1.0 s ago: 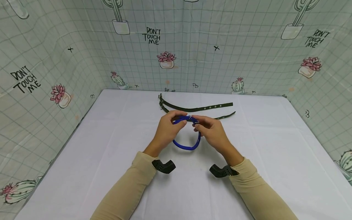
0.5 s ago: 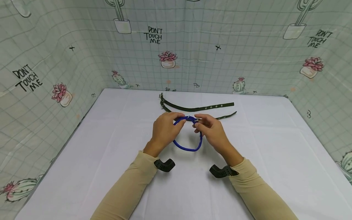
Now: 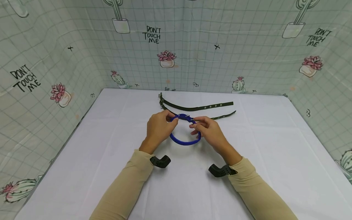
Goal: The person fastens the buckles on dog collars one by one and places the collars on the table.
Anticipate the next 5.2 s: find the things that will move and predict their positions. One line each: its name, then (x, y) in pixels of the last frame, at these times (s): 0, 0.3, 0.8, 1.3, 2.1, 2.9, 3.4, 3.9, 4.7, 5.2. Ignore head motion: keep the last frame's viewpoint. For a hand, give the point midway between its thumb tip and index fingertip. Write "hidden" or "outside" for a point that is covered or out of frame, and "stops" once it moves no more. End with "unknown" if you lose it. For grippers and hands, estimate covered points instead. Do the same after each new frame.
blue dog collar: (185, 143) (181, 140) (172, 137) (166, 135) (165, 137) (167, 140) (173, 137) stops
left hand: (178, 118) (172, 117) (163, 118) (157, 119) (155, 122) (155, 121) (168, 120) (178, 120) (178, 114) (180, 110)
right hand: (195, 122) (194, 126) (185, 124) (180, 122) (180, 124) (181, 125) (189, 121) (205, 114) (215, 115) (214, 115)

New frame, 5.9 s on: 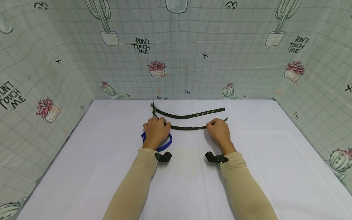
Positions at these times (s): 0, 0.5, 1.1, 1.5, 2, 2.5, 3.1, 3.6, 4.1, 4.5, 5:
dark green dog collar: (188, 128) (188, 129) (188, 134) (188, 136) (185, 136) (184, 142) (182, 147) (188, 146) (187, 152) (187, 154) (188, 156)
left hand: (169, 121) (167, 120) (167, 117) (168, 114) (166, 112) (166, 113) (163, 106) (167, 110) (168, 112) (169, 115) (173, 114)
right hand: (209, 124) (210, 125) (209, 124) (209, 120) (207, 116) (202, 115) (193, 118) (197, 119) (196, 121) (192, 122) (188, 124)

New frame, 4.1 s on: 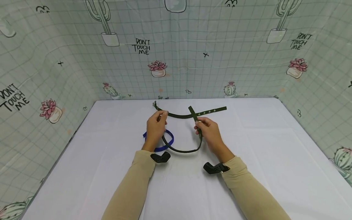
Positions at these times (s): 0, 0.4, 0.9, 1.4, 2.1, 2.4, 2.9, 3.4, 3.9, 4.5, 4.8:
dark green dog collar: (184, 152) (185, 153) (185, 155) (186, 156) (187, 156) (187, 155) (188, 156) (188, 156) stops
left hand: (169, 112) (169, 115) (174, 114) (178, 115) (181, 115) (182, 114) (185, 117) (188, 120) (190, 119) (191, 120) (193, 121)
right hand: (197, 120) (193, 121) (189, 124) (190, 124) (191, 123) (191, 122) (190, 122) (191, 122) (193, 120) (192, 121) (198, 119)

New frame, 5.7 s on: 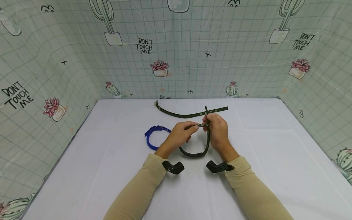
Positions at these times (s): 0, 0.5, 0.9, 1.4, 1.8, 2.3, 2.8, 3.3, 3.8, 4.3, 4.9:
right hand: (208, 116) (208, 114) (206, 114) (208, 114) (206, 115) (204, 116) (207, 121) (205, 118) (202, 122) stops

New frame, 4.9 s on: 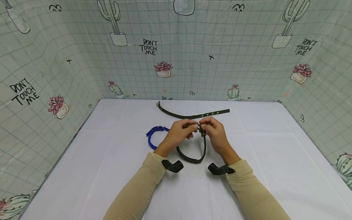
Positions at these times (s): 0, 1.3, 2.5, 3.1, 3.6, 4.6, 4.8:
dark green dog collar: (192, 160) (195, 156) (196, 152) stops
left hand: (199, 124) (191, 119) (186, 115) (181, 113) (190, 115) (193, 124) (193, 124)

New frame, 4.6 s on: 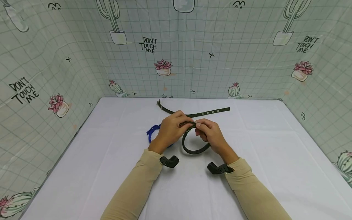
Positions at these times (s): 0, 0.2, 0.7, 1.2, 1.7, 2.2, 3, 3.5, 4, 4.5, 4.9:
dark green dog collar: (195, 152) (195, 150) (196, 149) (197, 146) (193, 140) (194, 145) (195, 145) (196, 146) (198, 149) stops
left hand: (193, 123) (194, 122) (195, 122) (198, 124) (195, 120) (196, 120) (198, 119) (198, 119) (200, 120) (201, 121) (196, 115)
right hand: (196, 125) (196, 123) (198, 122) (202, 119) (200, 120) (200, 119) (201, 117) (202, 116) (205, 114) (206, 118) (206, 119)

